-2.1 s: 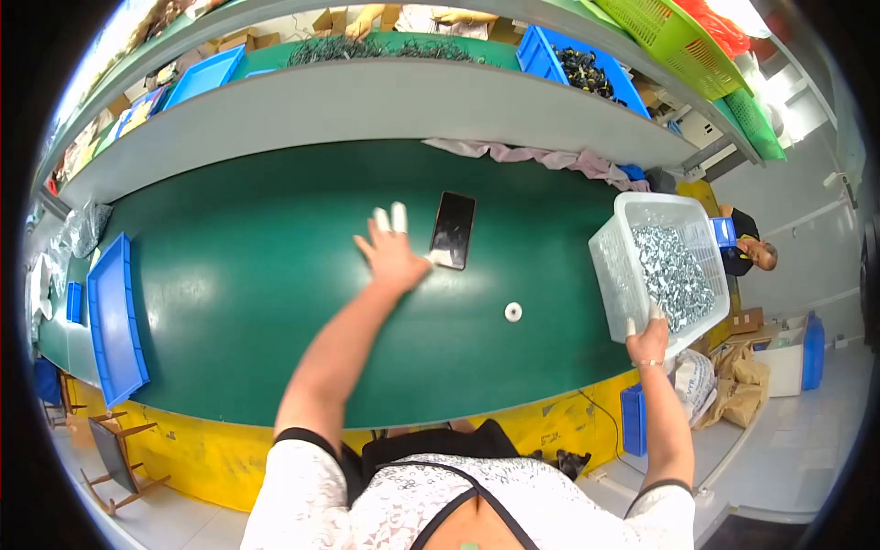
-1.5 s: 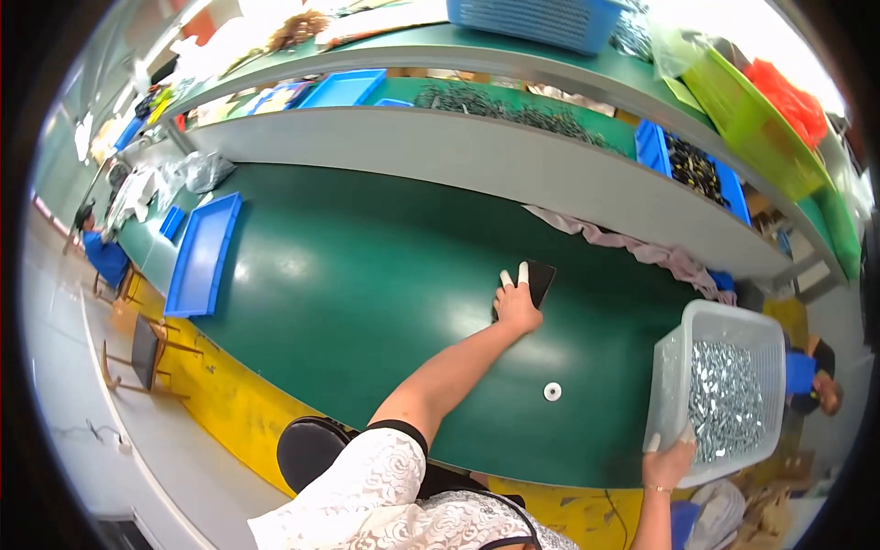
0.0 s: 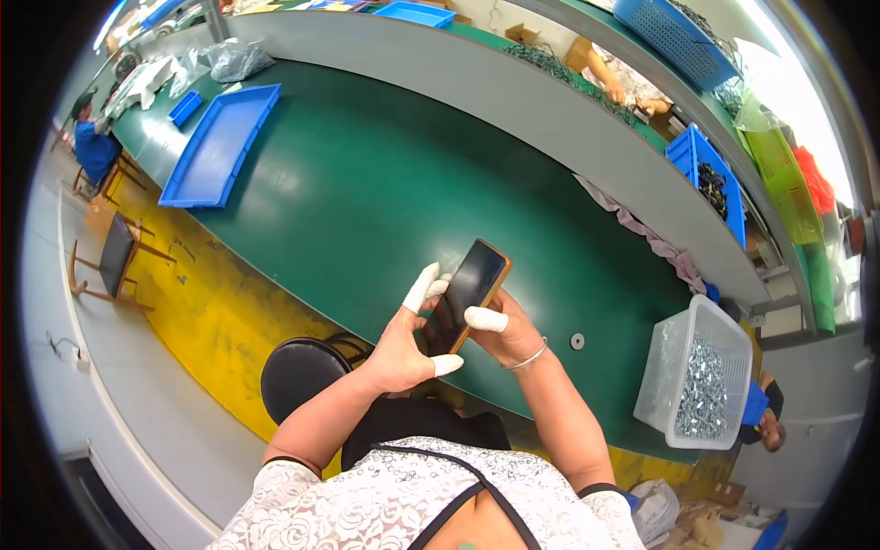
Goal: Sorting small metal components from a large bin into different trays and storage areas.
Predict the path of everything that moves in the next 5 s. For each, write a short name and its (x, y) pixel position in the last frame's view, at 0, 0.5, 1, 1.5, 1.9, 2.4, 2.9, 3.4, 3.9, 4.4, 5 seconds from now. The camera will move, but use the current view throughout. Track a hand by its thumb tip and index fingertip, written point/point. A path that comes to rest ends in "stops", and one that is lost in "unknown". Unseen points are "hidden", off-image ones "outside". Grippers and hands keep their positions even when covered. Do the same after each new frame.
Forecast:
smartphone: (466, 297) (474, 393) (373, 397) (178, 231) (182, 203) (180, 199) (171, 163) (159, 164) (184, 150) (173, 145) hidden
left hand: (457, 365)/(434, 267) (434, 414)/(421, 352) (366, 411)/(333, 362) (220, 295)/(181, 244) (220, 266)/(178, 218) (201, 264)/(160, 211) (183, 208)/(151, 165) (159, 184)/(147, 166) (182, 162)/(176, 147) (300, 211)/(304, 181) (370, 251)/(376, 227)
right hand: (472, 311)/(449, 276) (487, 413)/(439, 315) (458, 376)/(410, 307) (397, 293)/(399, 305) (403, 284)/(402, 302) (398, 283)/(395, 299) (398, 287)/(394, 303) (415, 301)/(412, 313) (367, 300)/(383, 309) (473, 312)/(487, 316) (568, 340)/(584, 347)

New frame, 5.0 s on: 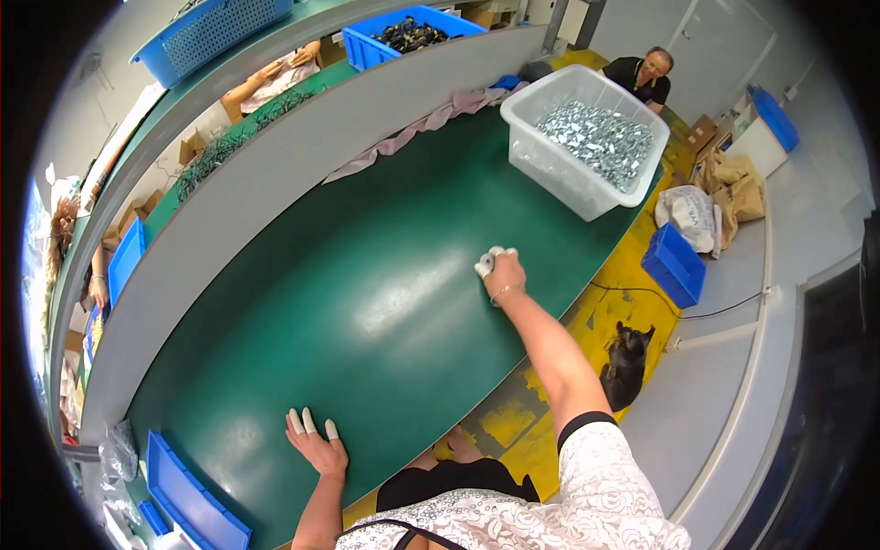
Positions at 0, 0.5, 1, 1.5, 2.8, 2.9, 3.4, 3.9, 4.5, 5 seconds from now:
white basket of metal parts: (584, 142) (584, 142) (584, 142) (591, 140) (575, 166) (576, 170) (586, 164) (585, 158) (580, 149) (580, 150)
small round metal disc: (488, 261) (536, 272) (583, 283) hidden hidden hidden hidden hidden hidden hidden
left hand: (326, 425)/(304, 412) (322, 427)/(302, 415) (408, 350)/(384, 340) (581, 186)/(573, 192) (548, 177)/(534, 176) (539, 171)/(526, 169) (554, 172)/(538, 171) (576, 191)/(558, 198) (590, 228)/(582, 239) (589, 227)/(579, 234)
right hand: (479, 267)/(493, 252) (503, 269)/(503, 272) (584, 273)/(573, 276) (653, 248)/(647, 242) (658, 143)/(655, 146) (664, 155)/(662, 156) (663, 131)/(651, 137) (606, 107)/(596, 113) (585, 110)/(580, 116) (592, 116)/(585, 121)

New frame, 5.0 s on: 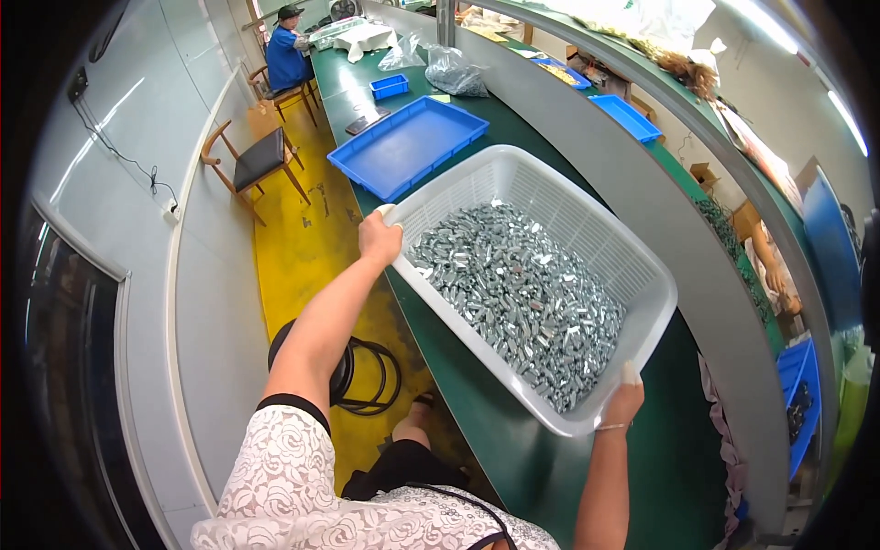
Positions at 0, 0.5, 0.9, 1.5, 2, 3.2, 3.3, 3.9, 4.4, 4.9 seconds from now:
white basket of metal parts: (527, 286) (522, 288) (521, 283) (533, 275) (423, 214) (541, 286) (533, 281) (539, 289) (524, 277) (514, 258)
large shallow blue tray: (407, 146) (407, 146) (407, 156) (415, 118) (635, 338) (598, 509) (598, 503) (624, 511) stops
left hand: (396, 225)/(391, 209) (393, 194)/(389, 186) (368, 192)/(363, 196) (313, 166)/(323, 171) (444, 294)/(465, 260) (443, 277)/(443, 273) (438, 273)/(439, 270) (450, 289)/(457, 286) (418, 239)/(418, 210) (433, 218)/(445, 203)
right hand: (629, 363)/(620, 358) (619, 414)/(611, 412) (613, 420)/(606, 419) (608, 405)/(613, 409) (508, 488)/(591, 454) outside outside (624, 428)/(626, 426) (578, 448)/(582, 434) (557, 436)/(580, 434)

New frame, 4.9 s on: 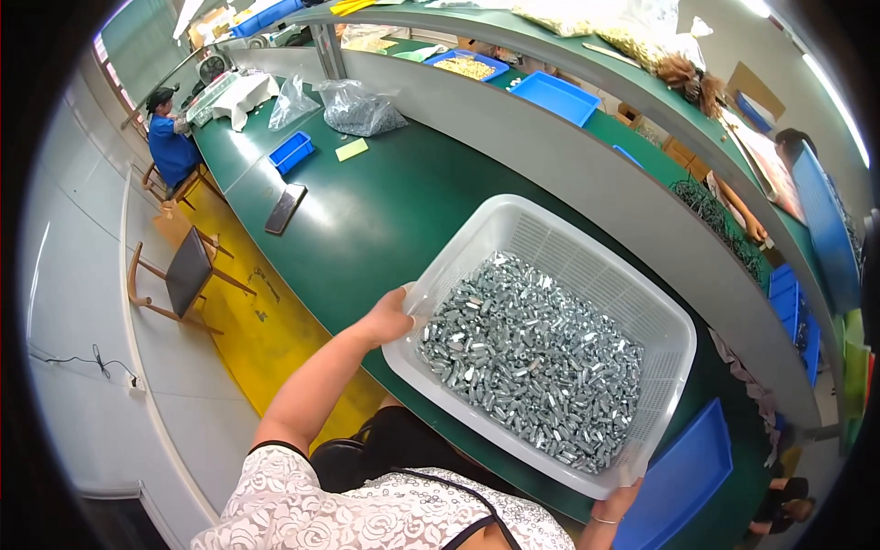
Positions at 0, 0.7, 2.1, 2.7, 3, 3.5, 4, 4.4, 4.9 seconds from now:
white basket of metal parts: (539, 344) (539, 337) (546, 325) (575, 350) (578, 351) (552, 353) (558, 352) (548, 352) (529, 359)
pink cloth strip: (729, 357) (729, 357) (729, 357) (729, 357) (729, 357) (768, 377) (735, 339) (685, 299) (647, 276)
left hand: (426, 321)/(427, 293) (432, 301)/(444, 276) (385, 280)/(388, 251) (636, 423)/(660, 379) (633, 436)/(654, 399) (628, 439)/(643, 414) (641, 436)/(651, 416) (642, 438)/(651, 417) (634, 442)/(650, 422)
right hand: (626, 467)/(640, 451) (603, 488)/(629, 469) (641, 427)/(649, 415) (731, 397)/(734, 394) (747, 387)/(752, 385) (746, 370)/(750, 372) (682, 270)/(681, 269) (701, 321)/(707, 309) (704, 324)/(704, 323)

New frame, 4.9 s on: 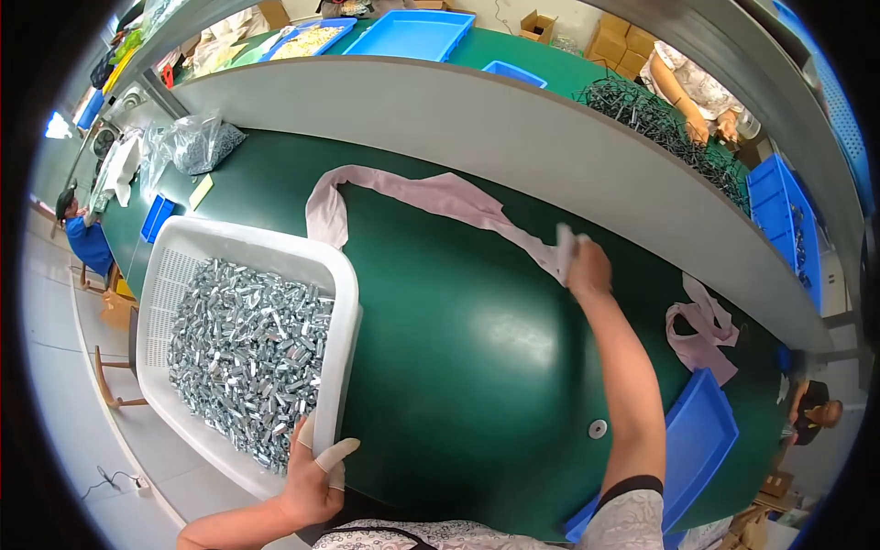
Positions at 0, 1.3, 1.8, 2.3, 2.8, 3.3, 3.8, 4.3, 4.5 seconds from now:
white basket of metal parts: (247, 357) (251, 345) (274, 334) (259, 340) stops
pink cloth strip: (447, 197) (431, 184) stops
pink cloth strip: (701, 330) (529, 206) (421, 254) hidden (46, 234) hidden hidden (41, 294) (66, 240)
left hand: (335, 471)/(355, 450) (334, 454)/(347, 433) (356, 459)/(352, 413) (184, 273)/(159, 200) (180, 219)/(191, 185) (118, 231)/(119, 214) (87, 253)/(86, 246) (94, 283)/(96, 276) (113, 228)/(120, 220)
right hand: (569, 247)/(574, 244) (546, 199)/(543, 189) (558, 102)/(562, 66) unknown

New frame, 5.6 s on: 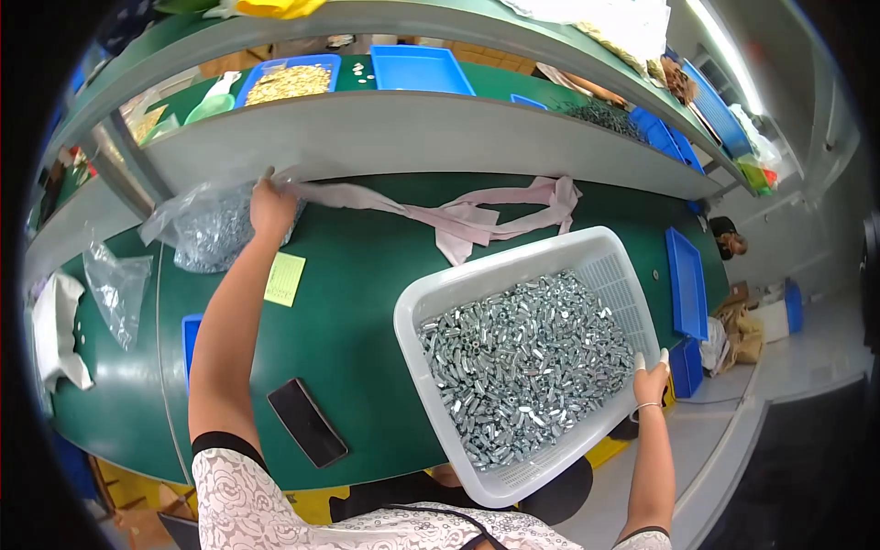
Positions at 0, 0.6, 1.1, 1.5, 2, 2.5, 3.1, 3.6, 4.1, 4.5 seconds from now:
pink cloth strip: (516, 206) (516, 206) (516, 206) (514, 205) (511, 190) (498, 182) (498, 182) (498, 182) (498, 182) (506, 184)
pink cloth strip: (357, 197) (374, 197) (374, 178) (372, 177) (372, 177) (343, 189) (338, 187) (353, 177) stops
left hand: (285, 188)/(274, 175) (437, 261)/(447, 247) (409, 200)/(416, 184) (468, 233)/(481, 214) (455, 206)/(462, 185) (311, 247)/(305, 230) (327, 198)/(313, 182) (370, 215)/(367, 183) (378, 205)/(373, 178) (448, 209)/(454, 188)
right hand: (640, 359)/(664, 348) (629, 387)/(657, 376) (631, 395)/(656, 382) (632, 397)/(654, 383) (637, 399)/(656, 385) (637, 396)/(653, 383) (636, 398)/(648, 386) stops

